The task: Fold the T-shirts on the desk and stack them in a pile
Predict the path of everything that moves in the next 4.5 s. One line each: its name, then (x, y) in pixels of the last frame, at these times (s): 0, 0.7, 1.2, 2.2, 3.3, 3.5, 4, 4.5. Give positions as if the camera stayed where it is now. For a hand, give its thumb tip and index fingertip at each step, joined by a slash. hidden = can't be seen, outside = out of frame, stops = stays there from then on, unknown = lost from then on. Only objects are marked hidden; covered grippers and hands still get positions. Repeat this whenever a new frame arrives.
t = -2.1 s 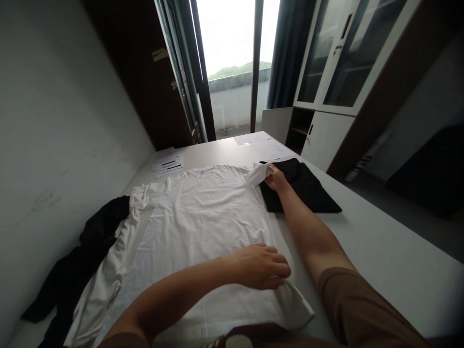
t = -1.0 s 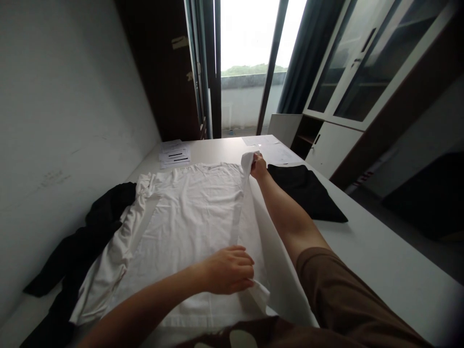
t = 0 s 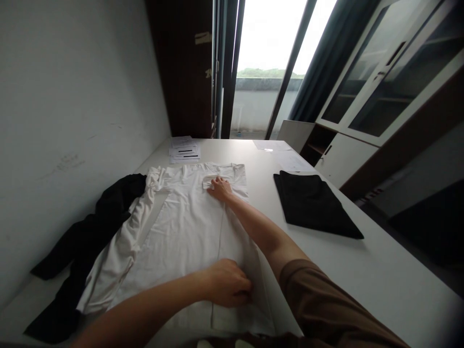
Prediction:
white T-shirt: (197, 227) (193, 227) (186, 230) (195, 230) (201, 229) (201, 229) (199, 227) (206, 225)
left hand: (246, 303)/(240, 297) (250, 299)/(245, 294) (251, 326)/(247, 299) (259, 333)/(248, 317) (257, 317)/(265, 288) (258, 321)/(268, 290) (254, 331)/(270, 292) (204, 232)/(206, 218)
right hand: (208, 190)/(211, 184) (221, 166)/(220, 170) (196, 179)/(197, 182) (233, 181)/(234, 177) (239, 179)/(240, 179) (242, 177)/(242, 177) (234, 184)/(234, 179) (230, 185)/(232, 178)

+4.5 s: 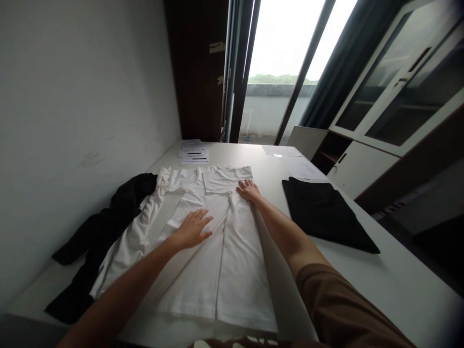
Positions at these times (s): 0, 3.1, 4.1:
white T-shirt: (212, 226) (210, 224) (224, 226)
left hand: (210, 233)/(213, 220) (181, 238)/(181, 239) (237, 273)/(237, 257)
right hand: (237, 188)/(240, 182) (226, 164)/(223, 158) (220, 158)/(215, 154)

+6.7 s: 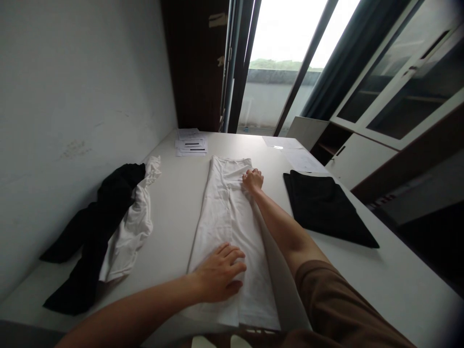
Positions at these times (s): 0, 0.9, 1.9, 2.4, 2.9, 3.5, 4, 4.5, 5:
left hand: (241, 287)/(245, 273) (240, 182)/(236, 179) (248, 191)/(246, 183) (246, 193)/(246, 189) (241, 199)/(239, 190) (235, 212)/(239, 209) (228, 191)/(227, 186) (235, 215)/(237, 202) (245, 267)/(253, 244)
right hand: (245, 175)/(247, 173) (238, 166)/(239, 166) (240, 154)/(241, 151) (239, 167)/(241, 161) (245, 163)/(243, 161) unknown

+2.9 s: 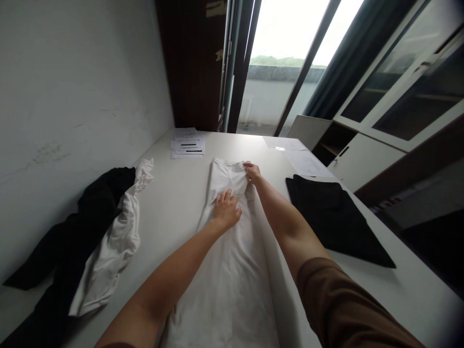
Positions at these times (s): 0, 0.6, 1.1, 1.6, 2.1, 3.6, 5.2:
white T-shirt: (228, 232) (227, 232) (228, 229) (226, 228) (226, 226) (226, 243) (243, 309)
left hand: (239, 209)/(237, 198) (232, 225)/(237, 221) (225, 200)/(224, 193) (233, 229)/(235, 213) (243, 297)/(252, 266) (178, 256)/(199, 248) unknown

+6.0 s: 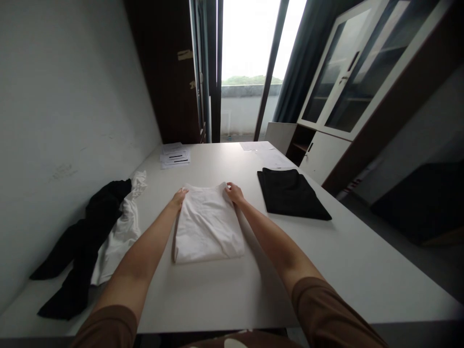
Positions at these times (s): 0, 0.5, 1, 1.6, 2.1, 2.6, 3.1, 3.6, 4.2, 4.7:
white T-shirt: (208, 221) (209, 222) (210, 223) (209, 225) (208, 220) (208, 221) (197, 204) stops
left hand: (191, 189)/(192, 187) (192, 195)/(189, 186) (209, 220)/(210, 210) (241, 262)/(249, 251) (237, 263)/(244, 245) (236, 261)/(238, 251) (222, 225)/(220, 217) (216, 219)/(212, 213) (212, 224)/(215, 211) (214, 226)/(216, 212)
right hand: (225, 188)/(225, 185) (229, 192)/(226, 189) (218, 201)/(216, 195) (220, 200)/(217, 196) (222, 205)/(218, 198) (223, 207)/(219, 200) (230, 209)/(230, 212) (220, 220)/(224, 221) (230, 215)/(234, 219) (225, 215)/(235, 220)

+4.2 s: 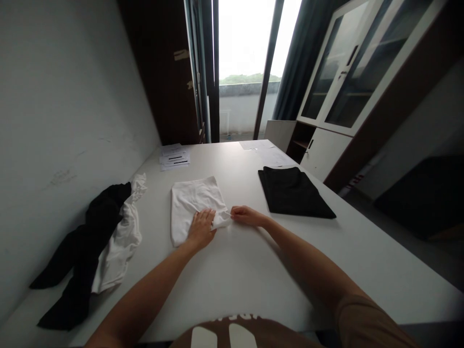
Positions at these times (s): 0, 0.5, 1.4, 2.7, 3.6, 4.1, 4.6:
left hand: (214, 227)/(217, 213) (216, 229)/(218, 214) (213, 229)/(213, 215) (178, 246)/(176, 249) (201, 219)/(199, 208) (187, 199)/(181, 194) (190, 206)/(185, 198)
right hand: (232, 217)/(236, 221) (227, 217)/(237, 221) (235, 209)/(236, 212) (227, 232)/(229, 233) (219, 199)/(217, 199) (205, 201)/(206, 192) (210, 207)/(212, 198)

